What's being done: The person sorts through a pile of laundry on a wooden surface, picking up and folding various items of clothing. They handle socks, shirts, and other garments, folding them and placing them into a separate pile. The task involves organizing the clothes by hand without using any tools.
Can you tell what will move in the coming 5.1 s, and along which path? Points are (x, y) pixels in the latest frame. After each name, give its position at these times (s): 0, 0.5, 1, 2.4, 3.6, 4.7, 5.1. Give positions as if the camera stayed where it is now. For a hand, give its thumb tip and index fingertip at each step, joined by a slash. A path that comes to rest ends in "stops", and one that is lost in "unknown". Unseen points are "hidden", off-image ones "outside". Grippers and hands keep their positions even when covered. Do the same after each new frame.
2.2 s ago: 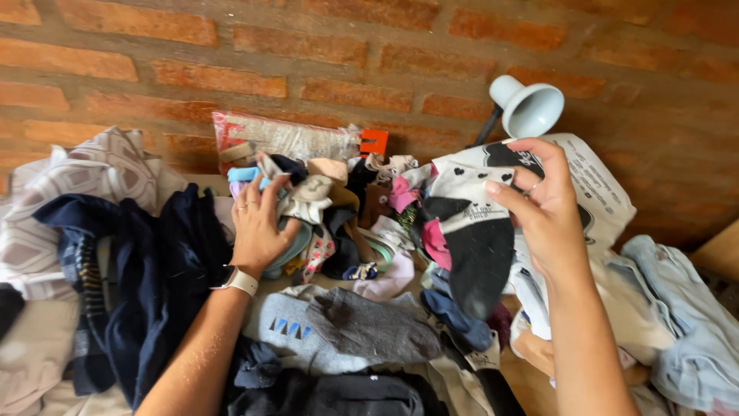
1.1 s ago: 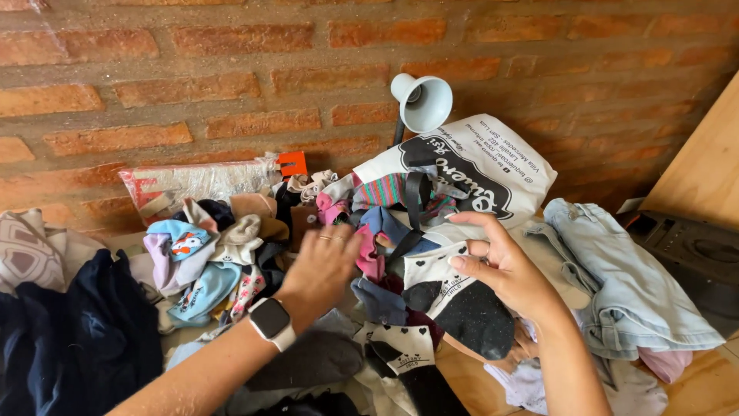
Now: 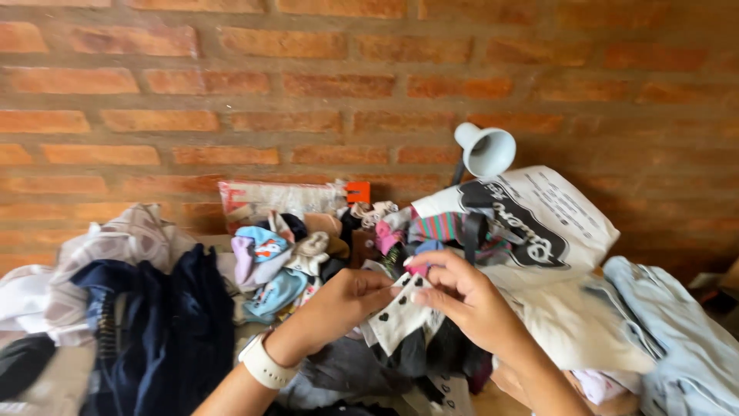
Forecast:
black and white cat sock: (410, 321) (356, 279) (345, 274) (315, 287) (335, 298) hidden hidden
black and white cat sock: (398, 335) (343, 281) (344, 269) (323, 281) (337, 295) hidden hidden
left hand: (399, 288)/(395, 309) (341, 247)/(354, 243) (341, 255)/(354, 236) (321, 249)/(339, 249) (317, 239)/(319, 246) (115, 391)/(68, 310) (147, 346)/(100, 269)
right hand: (416, 296)/(412, 267) (348, 255)/(351, 267) (349, 256)/(343, 245) (366, 260)/(371, 269) (359, 262)/(350, 272) (348, 287)/(349, 285) (366, 264)/(369, 259)

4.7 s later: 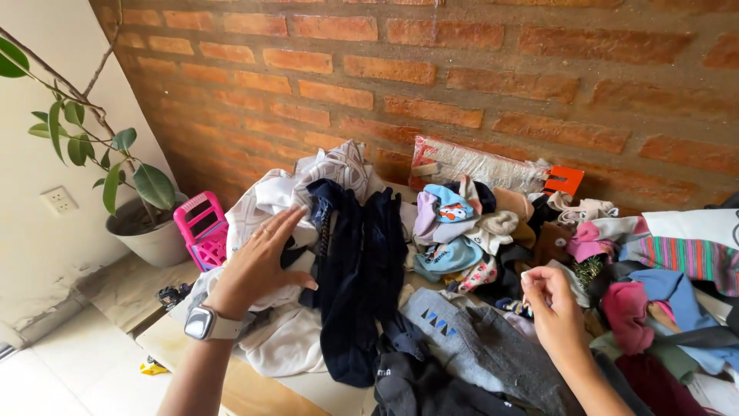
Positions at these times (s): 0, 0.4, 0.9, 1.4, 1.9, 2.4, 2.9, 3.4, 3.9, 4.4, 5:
dark blue sock: (508, 281) (508, 281) (555, 297) (490, 275) (494, 279) (495, 274) (494, 275) (483, 256) (471, 233) (494, 256) (494, 256)
pink sock with cartoon print: (589, 243) (589, 243) (589, 243) (589, 243) (587, 241) (595, 227) (532, 322) (547, 316) (649, 230) (570, 251) (501, 248)
white sock with pink toe and heel: hidden hidden hidden hidden hidden hidden (513, 268) (533, 262) (490, 204) (485, 166) hidden
beige sock with yellow daisies: (494, 231) (494, 231) (494, 231) (494, 231) (494, 231) (494, 231) (494, 231) (494, 231) (433, 186) (442, 196) (454, 208)
pale pink patterned sock: (581, 209) (581, 209) (581, 209) (581, 209) (574, 206) (603, 190) (557, 239) stops
left hand: (316, 285)/(303, 213) (346, 262)/(330, 189) (571, 335)/(591, 319) (497, 310)/(492, 300) (506, 309)/(502, 298) (506, 307)/(504, 296) (503, 307)/(489, 297) (519, 285)/(506, 281) (462, 213)/(450, 215) (479, 194)/(479, 190) (453, 252)/(451, 199)
right hand: (528, 282)/(527, 280) (559, 266)/(564, 261) (688, 261)/(677, 252) (617, 339)/(613, 325) (586, 257)/(597, 205) (614, 214)/(617, 190) (617, 243)/(612, 237) (577, 312)/(576, 303) (687, 230)/(694, 219) (590, 253)/(583, 243) (493, 274)/(501, 237)

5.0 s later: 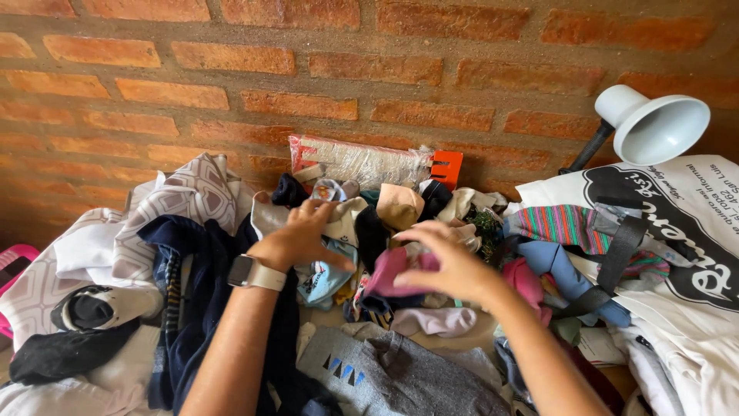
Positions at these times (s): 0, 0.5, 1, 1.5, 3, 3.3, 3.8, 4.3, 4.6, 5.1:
pink sock with cartoon print: (398, 273) (410, 292) (412, 306) stops
beige sock with yellow daisies: (344, 217) (343, 219) (307, 177) (391, 273) (414, 240) (427, 239) (417, 248) (432, 247) (446, 229) (452, 231)
beige sock with yellow daisies: (464, 205) (464, 205) (464, 205) (472, 218) (421, 243) (429, 240) (420, 250) (433, 246) (445, 229) (452, 230)
left hand: (352, 271)/(339, 206) (326, 244)/(329, 209) (305, 167)/(305, 176) (382, 272)/(397, 242) (418, 204)/(411, 199) (456, 229)/(430, 211) (408, 218)/(411, 212) (423, 211)/(447, 219) (411, 207)/(432, 212) (434, 200)/(430, 209)
right hand: (398, 288)/(399, 241) (404, 274)/(403, 268) (464, 283)/(457, 261) (497, 195)/(498, 182) (428, 212)/(430, 234) (443, 217)/(447, 232) (420, 234)/(429, 254) (452, 211)/(451, 228) (482, 193)/(486, 215) (467, 204)/(473, 226)

